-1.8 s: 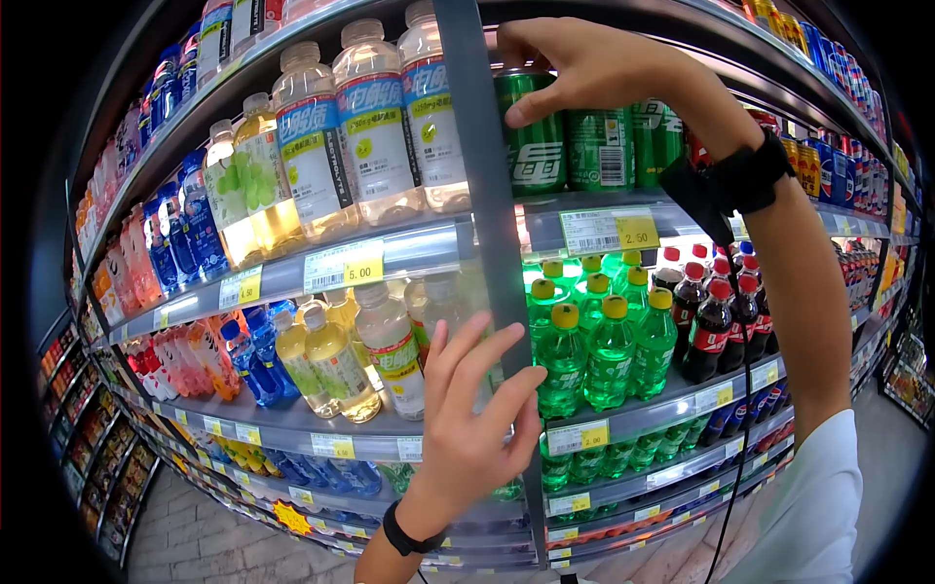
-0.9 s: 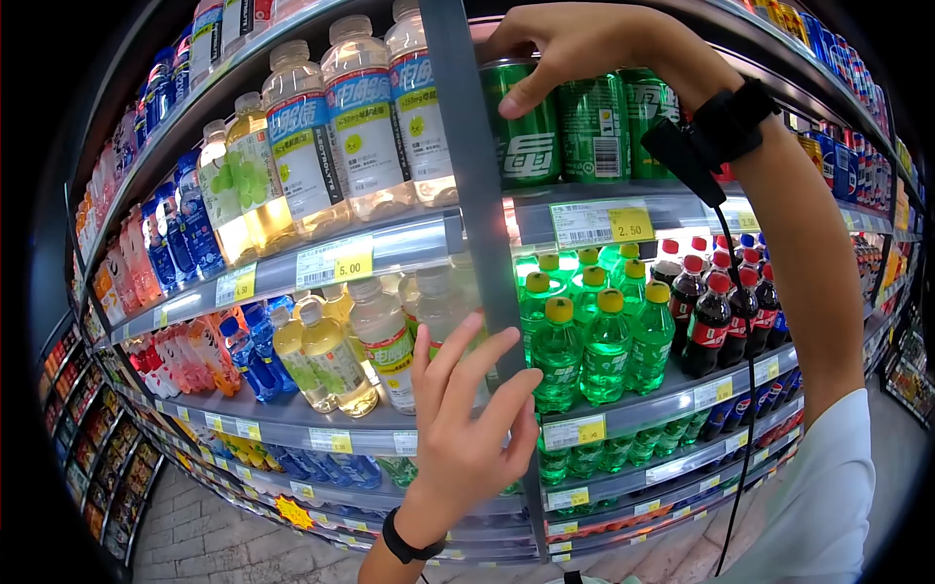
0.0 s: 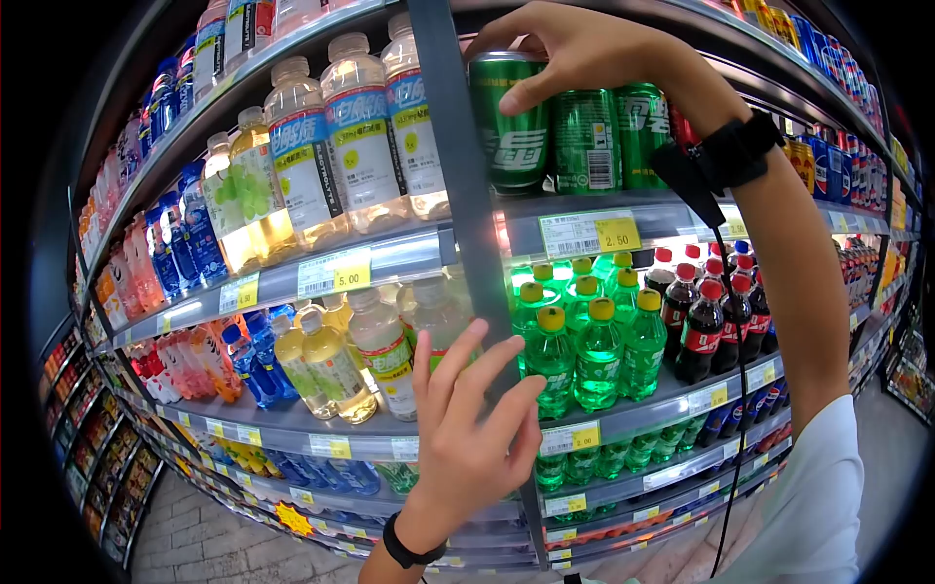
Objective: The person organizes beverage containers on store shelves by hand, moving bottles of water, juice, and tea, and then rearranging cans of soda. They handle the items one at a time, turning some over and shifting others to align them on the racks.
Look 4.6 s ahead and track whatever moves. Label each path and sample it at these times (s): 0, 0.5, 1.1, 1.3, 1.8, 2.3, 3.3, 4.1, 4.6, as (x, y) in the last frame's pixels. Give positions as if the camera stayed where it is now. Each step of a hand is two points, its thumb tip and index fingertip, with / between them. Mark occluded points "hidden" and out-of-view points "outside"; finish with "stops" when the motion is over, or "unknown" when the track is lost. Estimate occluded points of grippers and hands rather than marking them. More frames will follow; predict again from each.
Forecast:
green Sprite can: (513, 124) (517, 74) (574, 251) (538, 341) (613, 211) (513, 51) (515, 130) stops
left hand: (517, 405)/(534, 385) (520, 408)/(541, 394) (571, 433)/(422, 309) (526, 398)/(422, 292) (538, 459)/(468, 283) (539, 383)/(518, 301) (555, 375)/(543, 306) (605, 331)/(580, 236) (609, 286)/(572, 196)
right hand: (495, 119)/(467, 67) (516, 99)/(476, 11) (595, 341)/(650, 140) (540, 414)/(620, 265) (535, 333)/(621, 85) (476, 84)/outside (496, 141)/(510, 66) (564, 122)/(579, 64) (578, 125)/(560, 58)

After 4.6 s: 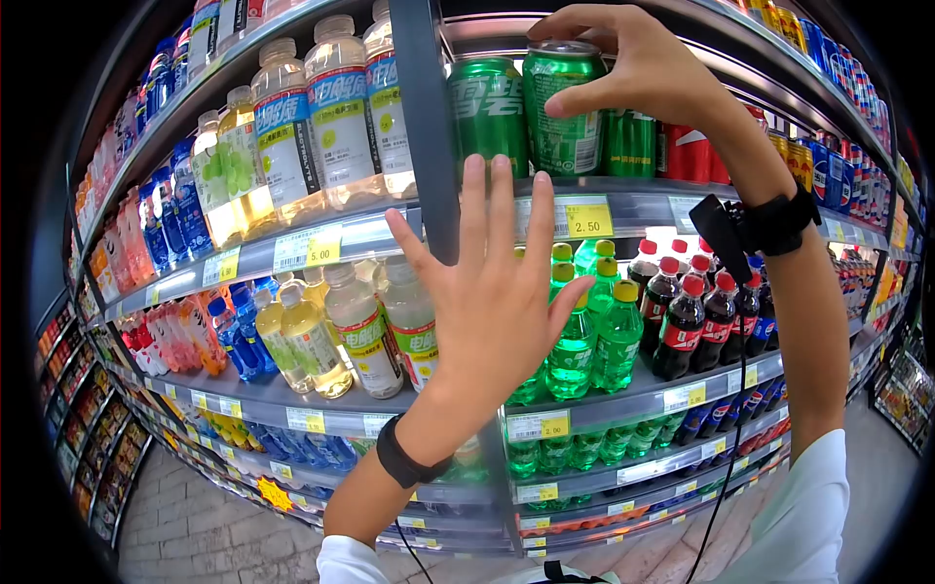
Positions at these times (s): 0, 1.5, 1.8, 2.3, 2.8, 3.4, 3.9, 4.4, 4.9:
green Sprite can: (564, 108) (584, 83) (561, 103) (562, 118) (569, 116) stops
left hand: (580, 273)/(543, 179) (566, 256)/(571, 179) (560, 251)/(540, 170) (558, 266)/(537, 178) (615, 313)/(629, 244) (704, 433)/(710, 421) (702, 440)/(712, 401) (726, 402)/(739, 386) (882, 299)/(884, 283)
right hand: (550, 107)/(541, 41) (558, 60)/(562, 17) (539, 79)/(547, 37) (538, 98)/(549, 57) (729, 326)/(744, 316) unknown

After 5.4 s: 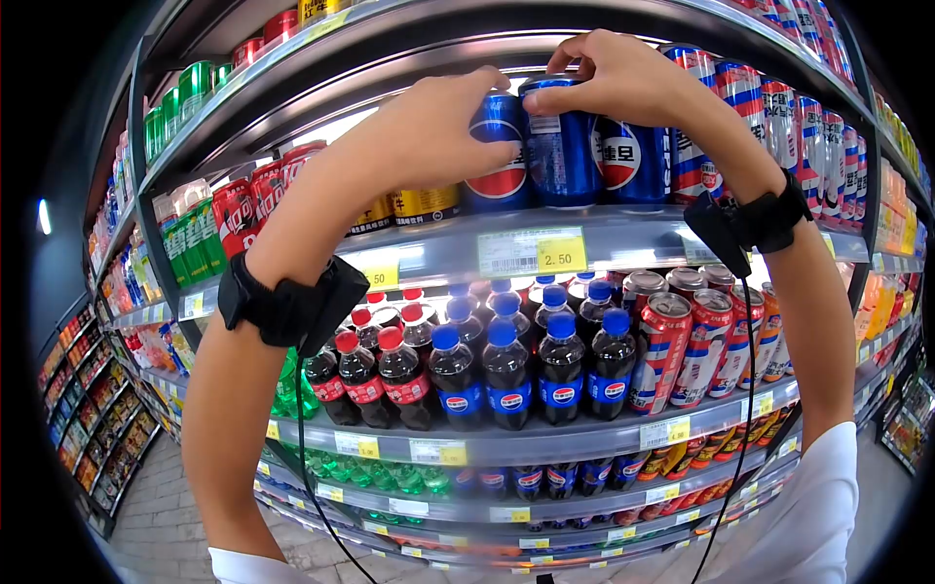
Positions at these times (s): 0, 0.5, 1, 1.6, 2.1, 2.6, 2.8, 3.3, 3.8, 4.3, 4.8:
blue Pepsi can: (495, 150) (492, 151) (491, 148) (461, 86) (400, 63) (449, 71) (465, 87) (493, 142) (490, 153) (490, 136) (490, 136)
left hand: (508, 141)/(492, 85) (514, 159)/(498, 89) (514, 155)/(485, 81) (476, 113)/(438, 24) (387, 57)/(334, 30) (465, 141)/(417, 65) (448, 178)/(419, 121) (452, 186)/(424, 128) (487, 160)/(469, 84) (595, 144)/(545, 89) (596, 140)/(539, 97)
right hand: (532, 111)/(562, 67) (518, 123)/(551, 75) (533, 130)/(553, 74) (535, 128)/(558, 75) (556, 63)/(544, 7) (429, 69)/(467, 12) (449, 77)/(482, 17) (473, 120)/(496, 47) (491, 117)/(526, 66) (618, 159)/(590, 93) (682, 162)/(616, 93)

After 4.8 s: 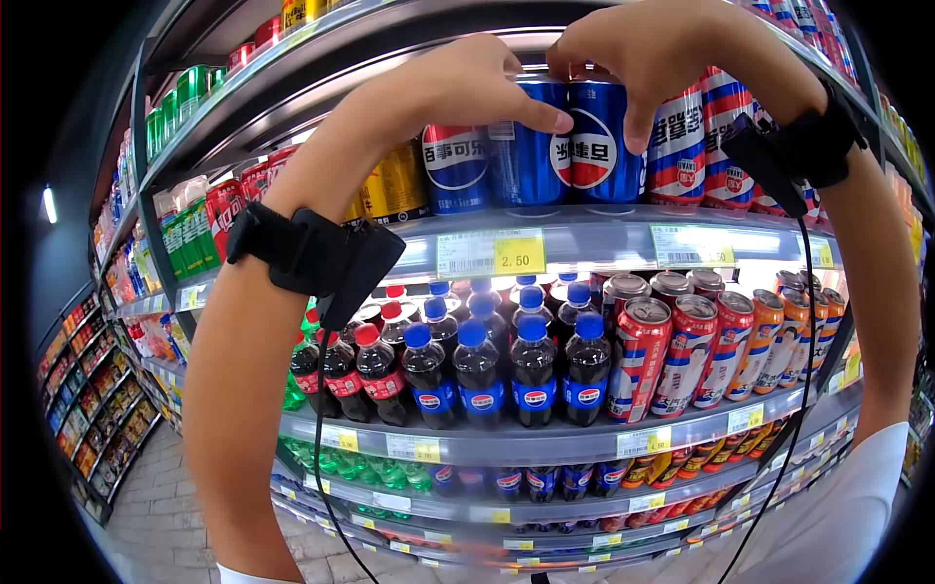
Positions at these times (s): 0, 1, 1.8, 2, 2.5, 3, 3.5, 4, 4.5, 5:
blue Pepsi can: (527, 146) (337, 226) (313, 307) (330, 303) (370, 281) (596, 76) (611, 95) (607, 141) (609, 143) (611, 152)
blue Pepsi can: (605, 140) (680, 60) (536, 135) (535, 140) (497, 148) (497, 148) (528, 145) stops
left hand: (561, 138)/(510, 96) (364, 276)/(211, 142) (318, 364)/(204, 259) (350, 358)/(226, 262) (423, 350)/(239, 282) (544, 182)/(468, 30) (534, 139)/(512, 67) (518, 141)/(508, 73) (521, 144)/(526, 70) (684, 300)/(711, 236)
right hand: (649, 158)/(582, 88) (660, 133)/(671, 10) (487, 161)/(564, 66) (495, 165)/(559, 66) (665, 259)/(567, 61) (619, 142)/outside (615, 115)/(585, 29) (610, 137)/(585, 53) (597, 117)/(611, 66) (787, 285)/(800, 255)

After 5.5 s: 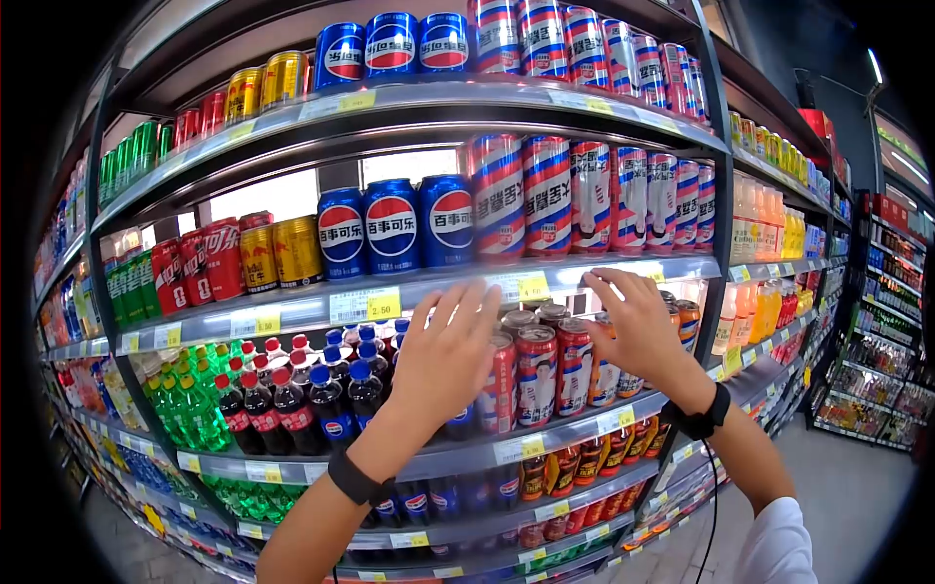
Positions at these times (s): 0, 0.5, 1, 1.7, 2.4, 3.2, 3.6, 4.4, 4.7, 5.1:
tall red, white and blue striped soda can: (498, 199) (498, 199) (491, 194) (558, 208) (561, 175) (495, 192) (500, 194) (496, 196) (497, 196) (503, 199)
tall red, white and blue striped soda can: (546, 196) (546, 196) (553, 202) (549, 224) (549, 224) (549, 224) (549, 224) (544, 193) (554, 193) (571, 198)
left hand: (489, 343)/(497, 287) (512, 194)/(507, 163) (520, 171)/(480, 130) (601, 189)/(581, 134) (521, 197)/(451, 151) (459, 190)/(454, 141) (507, 195)/(482, 118) (511, 201)/(487, 125) (509, 200)/(486, 126) (506, 188)/(499, 135)
right hand: (592, 316)/(593, 275) (584, 199)/(593, 154) (559, 179)/(562, 133) (597, 194)/(597, 167) (584, 144)/(590, 101) (478, 164)/(502, 114) (493, 158)/(519, 138) (529, 154)/(544, 113) (540, 156)/(561, 126) (555, 184)/(579, 126)

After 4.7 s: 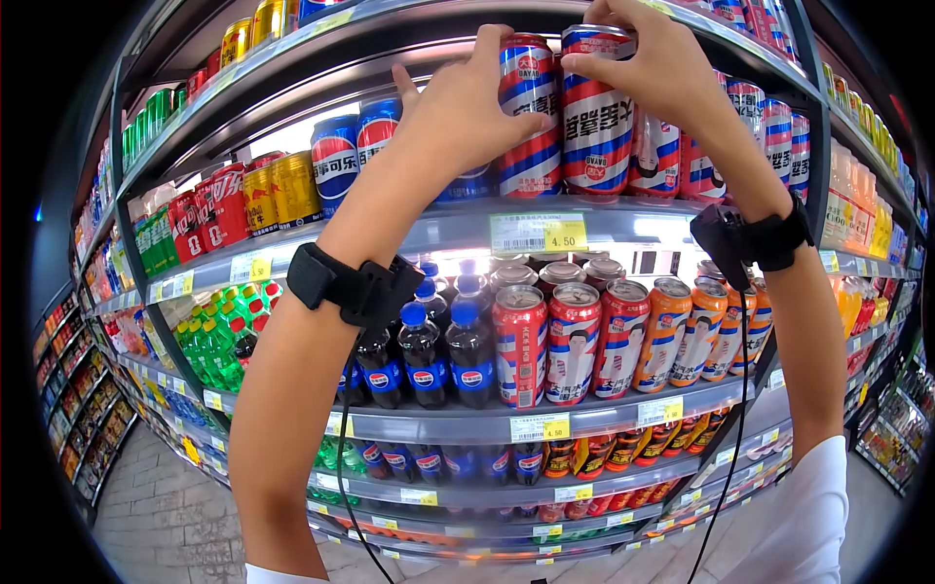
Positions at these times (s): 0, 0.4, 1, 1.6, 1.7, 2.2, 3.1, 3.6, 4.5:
tall red, white and blue striped soda can: (527, 117) (531, 119) (538, 154) stops
tall red, white and blue striped soda can: (598, 109) (613, 111) (733, 72) (692, 86) (658, 105) (611, 58) (596, 130) stops
tall red, white and blue striped soda can: (654, 150) (654, 150) (654, 150) (654, 150) (654, 150) (654, 150) (654, 155) (654, 157) (684, 120)
left hand: (541, 121)/(506, 32) (533, 103)/(516, 36) (699, 123)/(633, 5) (742, 102)/outside (669, 80)/outside (634, 87)/outside (605, 84)/(596, 27) (595, 91)/(575, 33) (607, 107)/(614, 46)
right hand: (573, 60)/(601, 24) (585, 88)/(617, 12) unknown

